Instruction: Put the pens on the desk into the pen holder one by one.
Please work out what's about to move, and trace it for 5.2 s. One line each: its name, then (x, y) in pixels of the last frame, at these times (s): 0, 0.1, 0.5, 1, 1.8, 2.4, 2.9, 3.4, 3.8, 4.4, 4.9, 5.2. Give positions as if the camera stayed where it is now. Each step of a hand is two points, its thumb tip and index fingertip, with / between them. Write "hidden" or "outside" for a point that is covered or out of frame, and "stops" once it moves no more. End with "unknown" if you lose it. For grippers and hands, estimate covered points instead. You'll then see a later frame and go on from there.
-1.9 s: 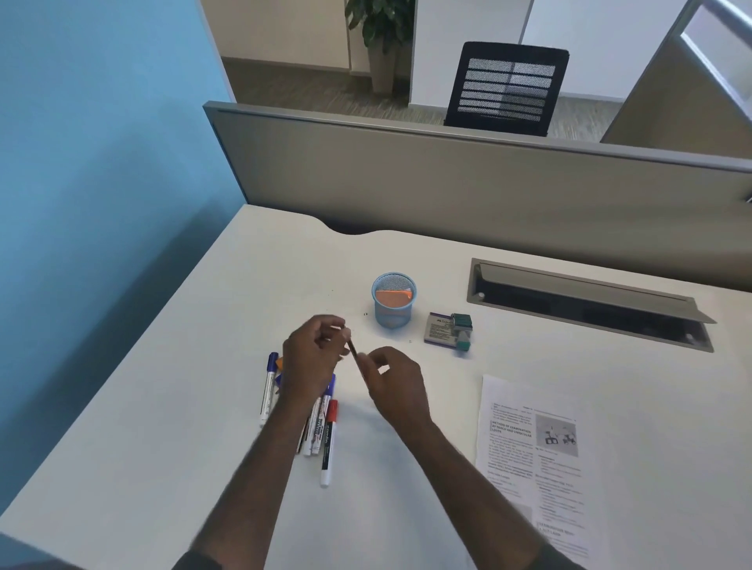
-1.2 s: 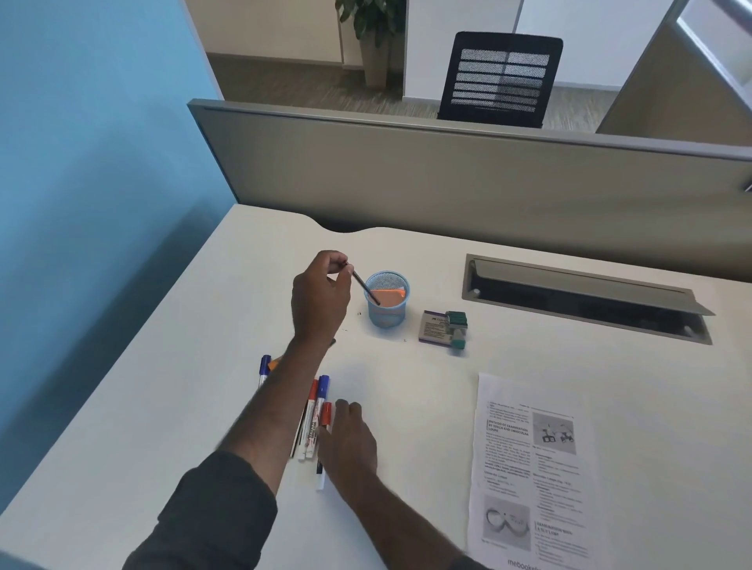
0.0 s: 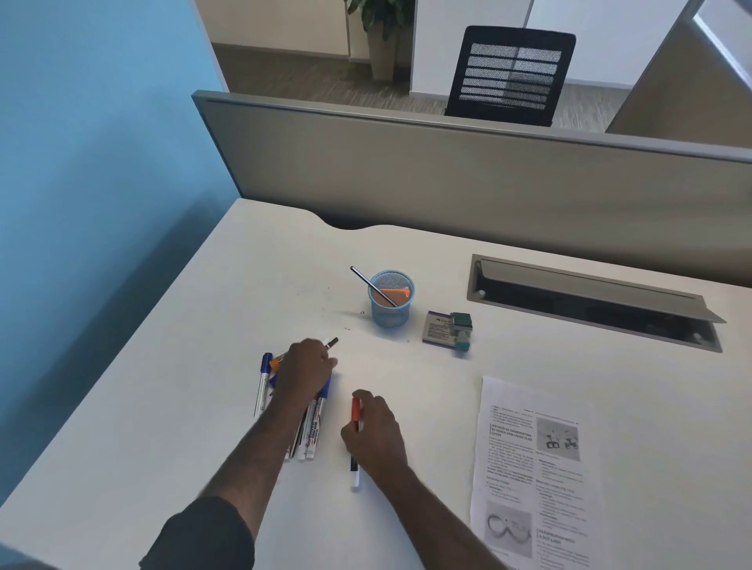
red-capped black marker: (355, 444) (358, 440) (382, 397) (430, 291) (404, 276) stops
blue-capped white marker: (317, 420) (315, 427) (317, 438) (343, 351) (376, 262) (376, 275) stops
green-capped white marker: hidden hidden hidden hidden hidden hidden (288, 421) (288, 421) (288, 421) (293, 418) (292, 392) (312, 359)
red-capped white marker: (307, 431) (307, 431) (307, 431) (307, 431) (307, 431) (307, 431) (307, 431) (307, 431) (307, 431) (297, 427) (333, 393) (361, 361)
left hand: (332, 360)/(325, 363) (329, 375)/(321, 378) (332, 375)/(323, 375) (343, 316)/(342, 315) (365, 250)/(365, 242) (370, 267)/(368, 257) (338, 269)/(332, 248) (287, 352)/(286, 346) (288, 384)/(285, 383) (292, 389)/(291, 381) (299, 364)/(295, 351) (311, 332)/(307, 319)
right hand: (353, 426)/(354, 397) (357, 424)/(358, 393) (380, 382)/(386, 350) (440, 281)/(444, 258) (414, 266)/(412, 258) (409, 270)/(410, 259) (391, 272)/(395, 262) (321, 361)/(327, 355) (310, 384)/(320, 367) (307, 395)/(315, 383) (335, 377)/(339, 348) (368, 340)/(373, 312)

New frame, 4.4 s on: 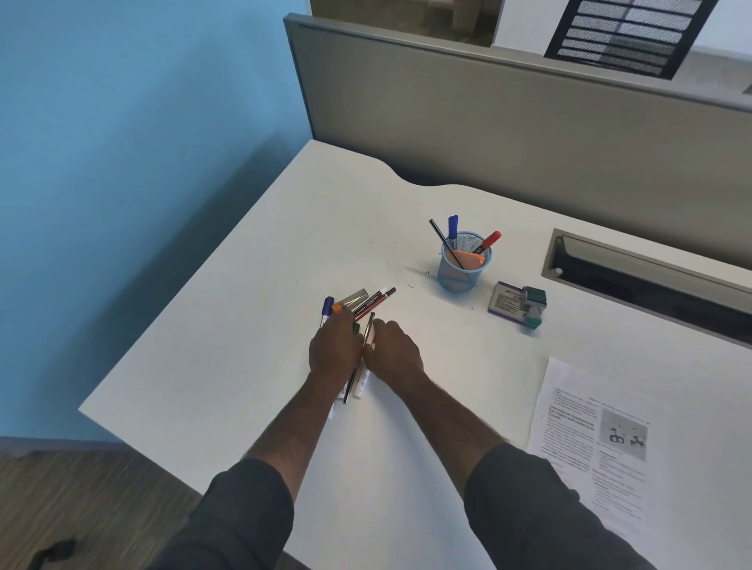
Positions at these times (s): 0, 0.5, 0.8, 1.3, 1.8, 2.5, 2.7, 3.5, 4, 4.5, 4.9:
green-capped white marker: (351, 362) (356, 337) (381, 308) (446, 233) (458, 226) (456, 234) stops
red-capped white marker: (363, 370) (402, 344) (436, 317) (506, 223) (496, 227) (484, 241) (483, 248) (486, 252) stops
blue-capped white marker: (348, 378) (348, 378) (348, 378) (348, 378) (348, 378) (348, 378) (348, 378) (348, 378) (348, 378) (348, 378) (320, 393)
left hand: (354, 335)/(354, 327) (367, 311)/(363, 298) (385, 281)/(382, 267) (435, 224)/(428, 216) (457, 218)/(454, 211) (460, 229)/(459, 219) (455, 227)/(454, 211) (416, 217)/(410, 196) (344, 294)/(339, 276) (332, 320)/(323, 310) (326, 323)/(318, 310)
right hand: (368, 343)/(375, 333) (400, 330)/(406, 303) (440, 299)/(449, 272) (520, 221)/(527, 206) (506, 217)/(509, 207) (489, 236)/(488, 225) (492, 233)/(492, 219) (439, 228)/(443, 217) (376, 316)/(376, 305) (335, 346)/(347, 340) (330, 359)/(338, 343)

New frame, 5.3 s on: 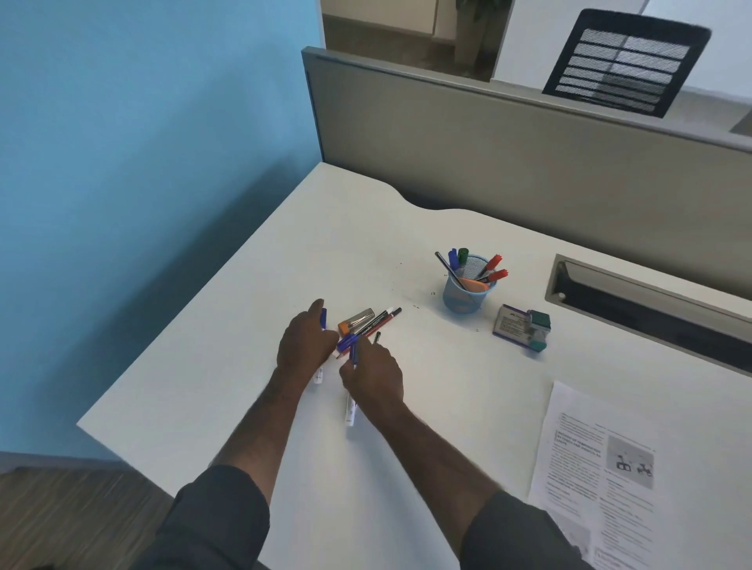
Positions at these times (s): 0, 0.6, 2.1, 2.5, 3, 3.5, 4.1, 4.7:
blue-capped white marker: (321, 346) (402, 293) (462, 257) (466, 266) stops
blue-capped white marker: (353, 385) (476, 289) (484, 266) (481, 269) (484, 274) stops
clear case with orange cap: (356, 321) (356, 321) (356, 321) (356, 321) (356, 321) (356, 321) (347, 320) (473, 271)
left hand: (333, 335)/(317, 305) (402, 286)/(387, 259) (475, 258)/(471, 246) (463, 267)/(467, 257) (405, 286)/(398, 260) (337, 339)/(331, 323) (333, 365)/(323, 346) (333, 366)/(325, 347)
right hand: (351, 362)/(355, 350) (483, 273)/(493, 249) (497, 263)/(494, 260) (491, 271)/(488, 267) (458, 282)/(458, 270) (385, 327)/(367, 306) (376, 326)/(347, 307) (470, 284)/(476, 261)

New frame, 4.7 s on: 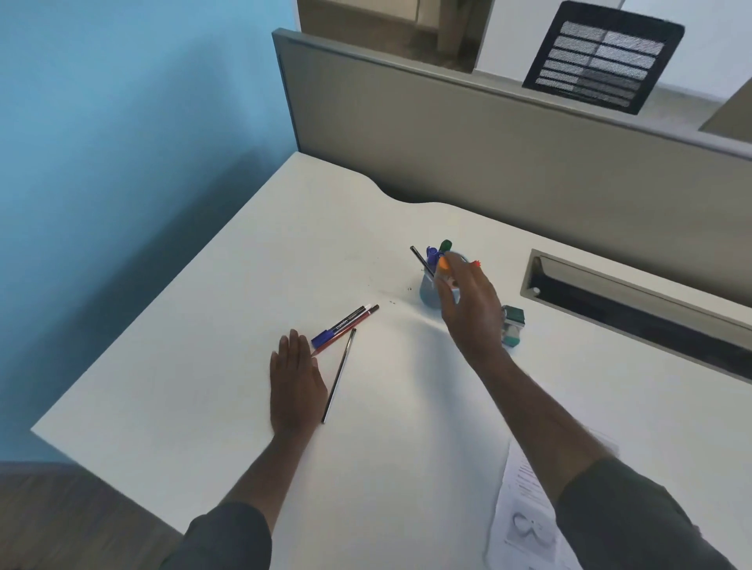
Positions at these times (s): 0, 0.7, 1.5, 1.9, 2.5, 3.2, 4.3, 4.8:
clear case with orange cap: (447, 268) (447, 276) (447, 281) stops
black pencil: (338, 376) (338, 376) (338, 376) (337, 377) (356, 378) (408, 315) (453, 266) (451, 285)
right hand: (444, 281)/(450, 258) (454, 285)/(455, 275) (421, 303)/(420, 292) (354, 370)/(332, 356) (378, 385)/(356, 383) (414, 322)/(415, 315) (450, 275)/(451, 268) (442, 281)/(445, 271)

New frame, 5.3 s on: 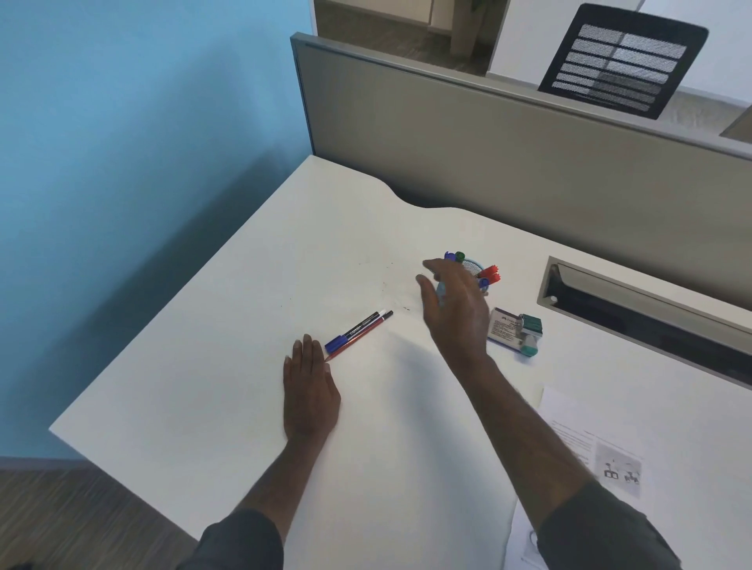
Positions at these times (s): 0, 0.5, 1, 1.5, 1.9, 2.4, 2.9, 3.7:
blue-capped black marker: (354, 331) (354, 331) (357, 332) (355, 317) (406, 262) (523, 230) (493, 252) (477, 268)
red pencil: (361, 335) (361, 335) (361, 335) (355, 342) (387, 332) (456, 272) (471, 272) (464, 272)
left hand: (319, 370)/(310, 347) (318, 369)/(309, 348) (319, 373)/(310, 348) (330, 366)/(329, 358) (351, 341)/(352, 337) (409, 265)/(409, 258) (441, 263)/(441, 254) (448, 277)/(450, 273)
right hand: (425, 277)/(428, 266) (361, 339)/(339, 325) (361, 345)/(342, 343) (371, 328)/(349, 319) (404, 270)/(406, 256) (521, 229)/(527, 210) (492, 243)/(493, 234) (477, 261)/(476, 260)

